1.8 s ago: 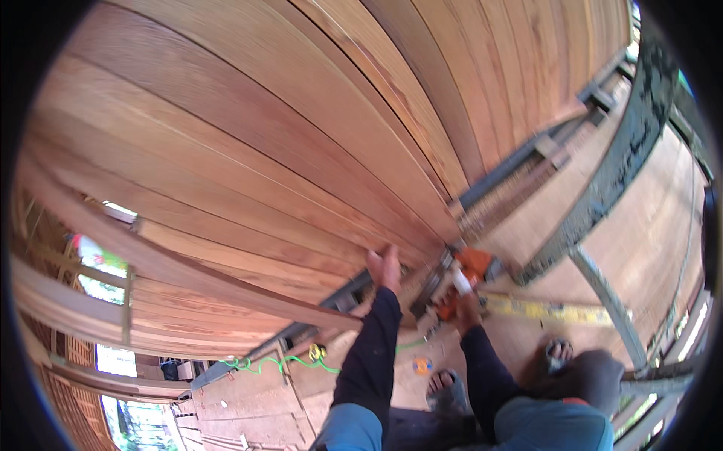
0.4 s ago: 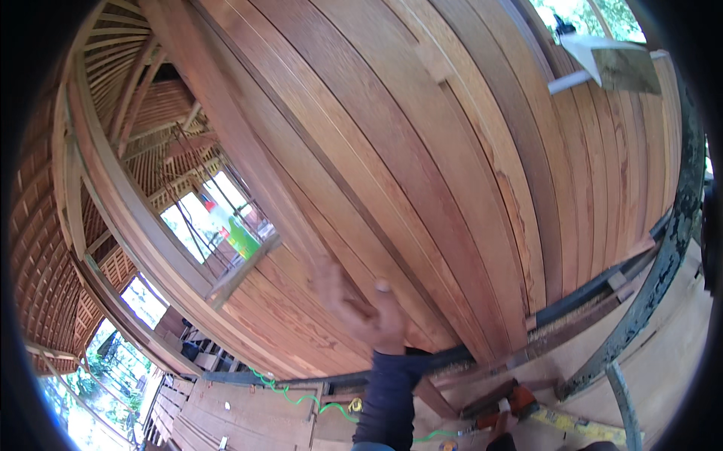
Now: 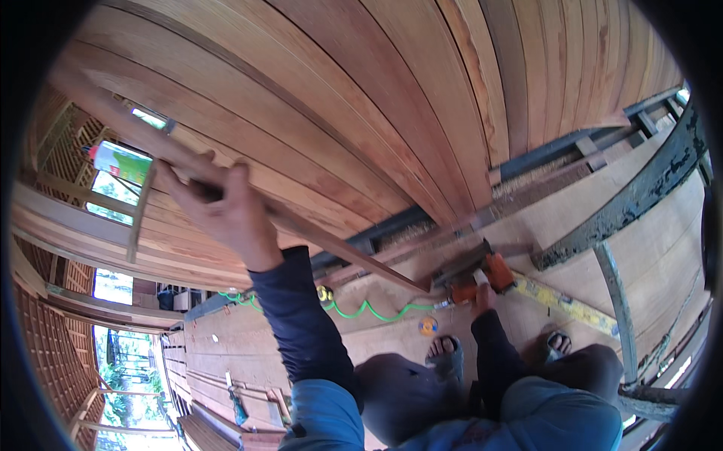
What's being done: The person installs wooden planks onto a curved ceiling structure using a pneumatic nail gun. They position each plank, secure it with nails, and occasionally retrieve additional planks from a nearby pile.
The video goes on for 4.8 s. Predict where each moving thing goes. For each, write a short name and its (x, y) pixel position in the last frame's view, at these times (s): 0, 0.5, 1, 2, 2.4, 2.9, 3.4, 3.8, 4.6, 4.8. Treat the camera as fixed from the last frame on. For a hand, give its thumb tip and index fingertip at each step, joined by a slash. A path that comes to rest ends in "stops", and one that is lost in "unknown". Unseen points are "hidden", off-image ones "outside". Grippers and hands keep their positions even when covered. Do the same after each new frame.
long dark reddish plank: (209, 175) (195, 216) (170, 89) (205, 52) (211, 49) (269, 3) (289, 11) (276, 34) (89, 254) (84, 366)
left hand: (240, 163)/(179, 158) (160, 210)/(170, 123) (96, 111)/(150, 22) (156, 7)/outside unknown
right hand: (478, 283)/(474, 285) (473, 288)/(471, 289) (466, 261)/(467, 255) (400, 263)/(396, 248) (404, 259)/(397, 244) (427, 231)/(424, 228) (478, 216)/(480, 204) (467, 233)/(463, 223) (531, 353)/(535, 363) (519, 343)/(532, 358)

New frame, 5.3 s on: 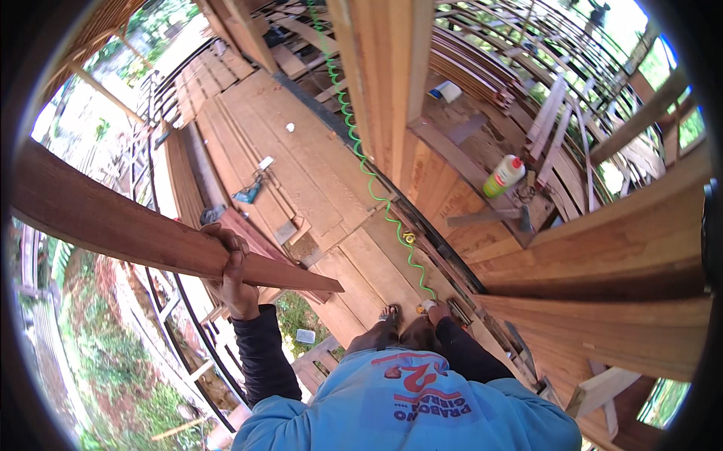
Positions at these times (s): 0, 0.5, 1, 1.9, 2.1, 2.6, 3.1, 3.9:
long dark reddish plank: (186, 250) (134, 254) (124, 222) (146, 102) (150, 92) (148, 78) (150, 98) (184, 65)
left hand: (235, 252)/(215, 226) (185, 243)/(166, 238) (159, 199)/(144, 202) (137, 99)/(133, 105) (137, 91)/(135, 95) (132, 77)/(129, 83) (123, 104)/(131, 105) (188, 98)/(192, 102)
right hand: (425, 303)/(423, 301) (397, 244)/(402, 249) (379, 195)/(383, 201) (325, 130)/(330, 135) (328, 137)/(337, 137) (277, 67)/(276, 69) (193, 69)/(194, 77) (172, 42)/(168, 52)

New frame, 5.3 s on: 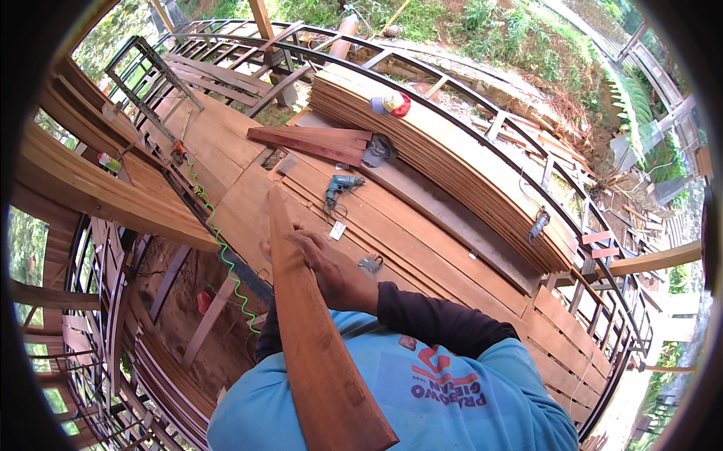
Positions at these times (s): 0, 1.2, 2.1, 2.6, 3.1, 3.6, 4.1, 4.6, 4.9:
long dark reddish plank: (296, 288) (499, 235) (523, 301) (556, 317) (586, 339) (601, 356) (626, 342) (632, 357) (632, 359)
left hand: (281, 218)/(292, 220) (416, 222)/(415, 217) (515, 297)/(496, 285) (553, 315)/(537, 300) (586, 340)/(573, 328) (600, 358)/(589, 351) (625, 346)/(615, 338) (633, 360)/(624, 356) (633, 362)/(624, 359)
right hand: (298, 284)/(288, 235) (554, 239)/(546, 225) (547, 386)/(543, 379) (525, 400)/(523, 397) (502, 407)/(496, 410) (576, 414)/(573, 413) (571, 411)/(565, 414) (595, 413)/(593, 412) (605, 414)/(603, 413)

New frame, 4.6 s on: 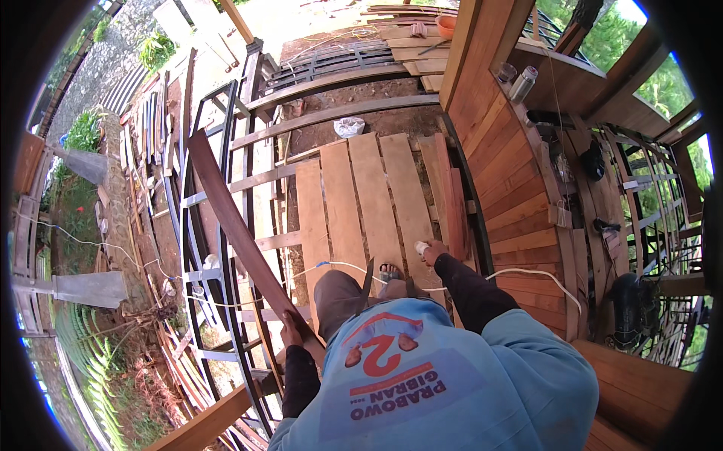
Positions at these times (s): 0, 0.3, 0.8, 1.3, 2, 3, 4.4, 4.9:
long dark reddish plank: (275, 293) (270, 253) (256, 174) (272, 128) (291, 87) (273, 33) (275, 27) (279, 26)
left hand: (283, 312)/(295, 320) (278, 270)/(291, 285) (255, 186)/(261, 210) (271, 135)/(271, 161) (287, 91)/(285, 113) (274, 31)/(272, 47) (276, 25)/(275, 37) (280, 24)/(277, 35)
right hand: (422, 248)/(420, 245) (408, 206)/(408, 208) (396, 177)/(399, 182) (391, 159)/(398, 167) (392, 81)/(392, 83) (368, 54)/(372, 55) (334, 14)/(335, 15) (334, 33)/(337, 35)

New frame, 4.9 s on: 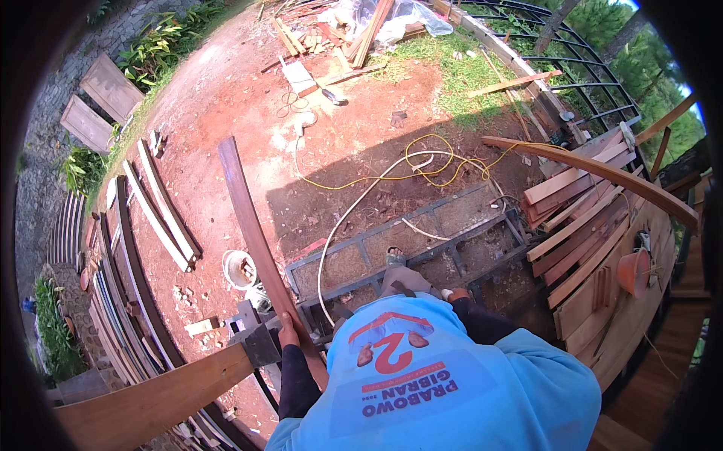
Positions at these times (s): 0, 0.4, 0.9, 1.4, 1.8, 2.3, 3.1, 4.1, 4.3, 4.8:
long dark reddish plank: (278, 293) (305, 214) (284, 136) (323, 49) (327, 21) outside outside (349, 34) stops
bundle of short wooden planks: hidden hidden (352, 50) (352, 50) (352, 50) (352, 50) (352, 50) (352, 50) (370, 42) (368, 37)
left hand: (286, 311)/(291, 326) (305, 224)/(308, 242) (286, 135)/(286, 154) (322, 44)/(321, 57) (329, 14)/(329, 24) outside outside (364, 37)/(363, 39) (367, 38)/(366, 40) (365, 35)/(361, 35)
right hand: (443, 294)/(447, 293) (435, 202)/(436, 203) (400, 145)/(399, 145) (412, 96)/(414, 97) (403, 49)/(401, 49) (404, 42)/(405, 47) (406, 34)/(405, 36) (403, 29)/(404, 31) stops

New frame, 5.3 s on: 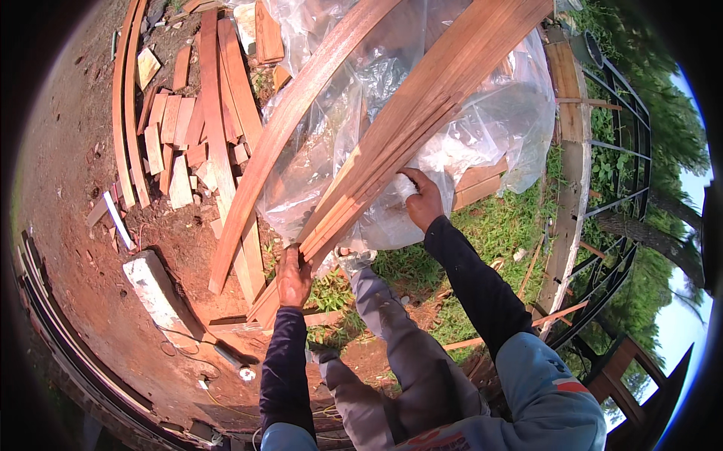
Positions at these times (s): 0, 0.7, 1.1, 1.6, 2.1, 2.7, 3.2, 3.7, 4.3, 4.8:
bundle of short wooden planks: (350, 203) (390, 285) (373, 339) (349, 326) (392, 337) (389, 357) (379, 413) (396, 438) (379, 441) (369, 447)
long light reddish plank: (424, 101) (424, 101) (424, 101) (363, 181) (382, 171) (368, 192) (336, 303) (313, 382) (296, 406) (275, 384)
left hand: (309, 262)/(297, 244) (336, 337)/(337, 333) (341, 393)/(348, 394) (334, 393)/(345, 392) (359, 386)/(363, 394) (361, 387)/(368, 391) (356, 414)/(367, 401) (391, 437)/(377, 424) (380, 450)/(387, 431) outside/(398, 433)
right hand: (404, 187)/(399, 173) (384, 173)/(384, 162) (345, 164)/(348, 148) (360, 182)/(349, 158) (371, 185)/(361, 180) (376, 184)/(371, 181) (380, 264)/(369, 254) (366, 376)/(360, 358) (304, 394)/(302, 378) (278, 368)/(278, 354)

